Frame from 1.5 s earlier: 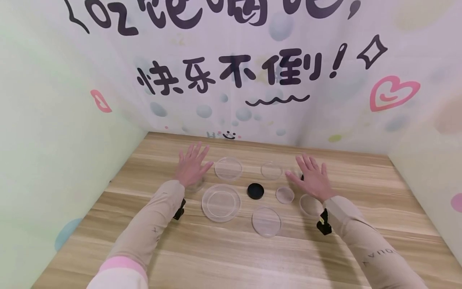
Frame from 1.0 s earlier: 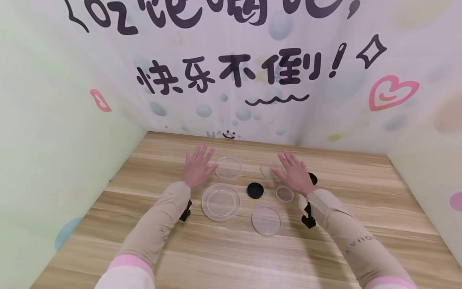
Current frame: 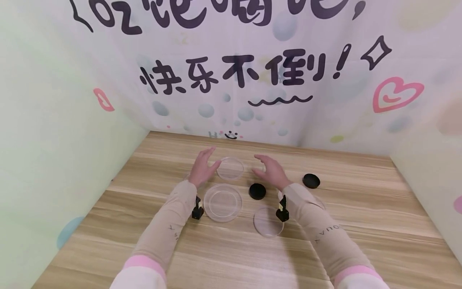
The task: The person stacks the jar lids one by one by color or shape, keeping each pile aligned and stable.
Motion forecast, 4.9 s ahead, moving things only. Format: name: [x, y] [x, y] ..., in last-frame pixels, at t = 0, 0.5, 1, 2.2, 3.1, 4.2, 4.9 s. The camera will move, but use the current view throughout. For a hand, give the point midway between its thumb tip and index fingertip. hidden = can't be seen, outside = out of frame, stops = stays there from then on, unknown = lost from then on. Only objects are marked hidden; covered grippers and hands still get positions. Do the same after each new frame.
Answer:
left hand: [217, 153] [219, 155] [218, 161] [221, 167] [222, 168] [221, 160] [220, 162]
right hand: [253, 162] [249, 161] [244, 165] [245, 169] [245, 169] [248, 160] [248, 164]

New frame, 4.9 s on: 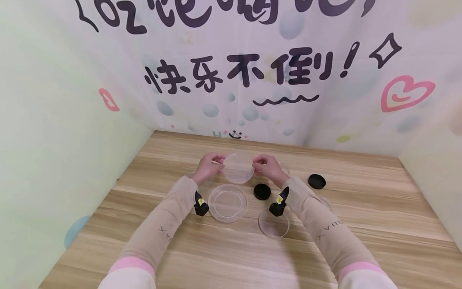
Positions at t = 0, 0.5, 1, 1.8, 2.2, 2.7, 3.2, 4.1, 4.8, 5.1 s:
large clear plastic lid: [238, 168] [236, 179] [233, 188] [230, 196] [230, 198] [229, 200] stops
left hand: [224, 162] [222, 172] [220, 181] [217, 185] [217, 187] [217, 188] [217, 191] [218, 190] [220, 186] [223, 185]
right hand: [252, 164] [250, 173] [247, 182] [240, 185] [240, 187] [239, 190] [239, 192] [238, 193] [240, 188] [244, 188]

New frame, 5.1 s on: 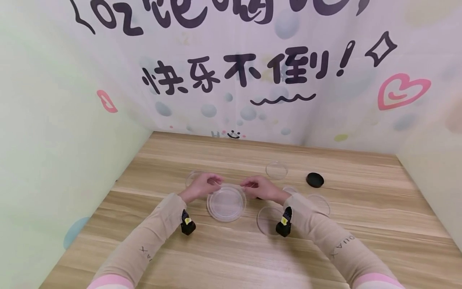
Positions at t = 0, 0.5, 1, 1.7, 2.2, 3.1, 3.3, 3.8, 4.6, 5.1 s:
medium clear plastic lid: [271, 221] [271, 221] [271, 221] [271, 221] [273, 221] [271, 221] [270, 220] [265, 212] [244, 201] [231, 199]
left hand: [221, 184] [238, 190] [255, 194] [264, 204] [265, 207] [264, 207] [263, 206] [258, 198] [237, 188] [225, 187]
right hand: [242, 187] [255, 191] [268, 196] [276, 203] [277, 208] [277, 209] [277, 207] [272, 198] [251, 189] [238, 187]

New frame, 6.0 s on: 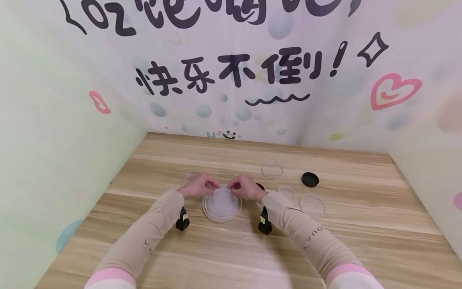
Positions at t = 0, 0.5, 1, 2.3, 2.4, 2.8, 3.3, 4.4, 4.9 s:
left hand: [216, 190] [215, 191] [215, 191] [203, 172] [201, 171] [190, 169] [184, 170] [183, 178] [184, 178]
right hand: [229, 190] [229, 191] [229, 190] [226, 179] [224, 178] [213, 172] [211, 171] [204, 178] [206, 178]

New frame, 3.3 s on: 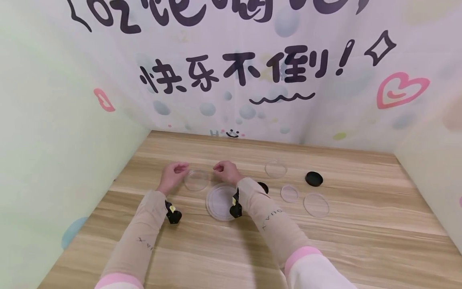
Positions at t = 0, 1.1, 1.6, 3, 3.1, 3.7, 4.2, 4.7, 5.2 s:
smaller clear plastic lid: [196, 181] [197, 180] [198, 180] [214, 172] [215, 172] [223, 182] [226, 191] [227, 196] [228, 198]
left hand: [188, 168] [186, 176] [187, 176] [202, 170] [203, 170] [212, 177] [218, 184] [218, 189] [217, 191]
right hand: [214, 170] [207, 177] [209, 177] [223, 165] [224, 165] [231, 173] [233, 181] [234, 187] [233, 190]

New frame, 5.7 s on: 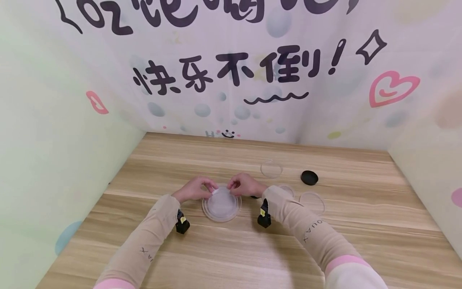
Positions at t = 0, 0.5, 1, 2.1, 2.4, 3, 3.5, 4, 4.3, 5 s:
left hand: [213, 192] [214, 193] [214, 193] [225, 174] [236, 170] [252, 168] [259, 165] [263, 164] stops
right hand: [229, 192] [229, 191] [228, 191] [241, 179] [252, 177] [270, 168] [280, 164] [281, 161] [281, 161] [280, 166]

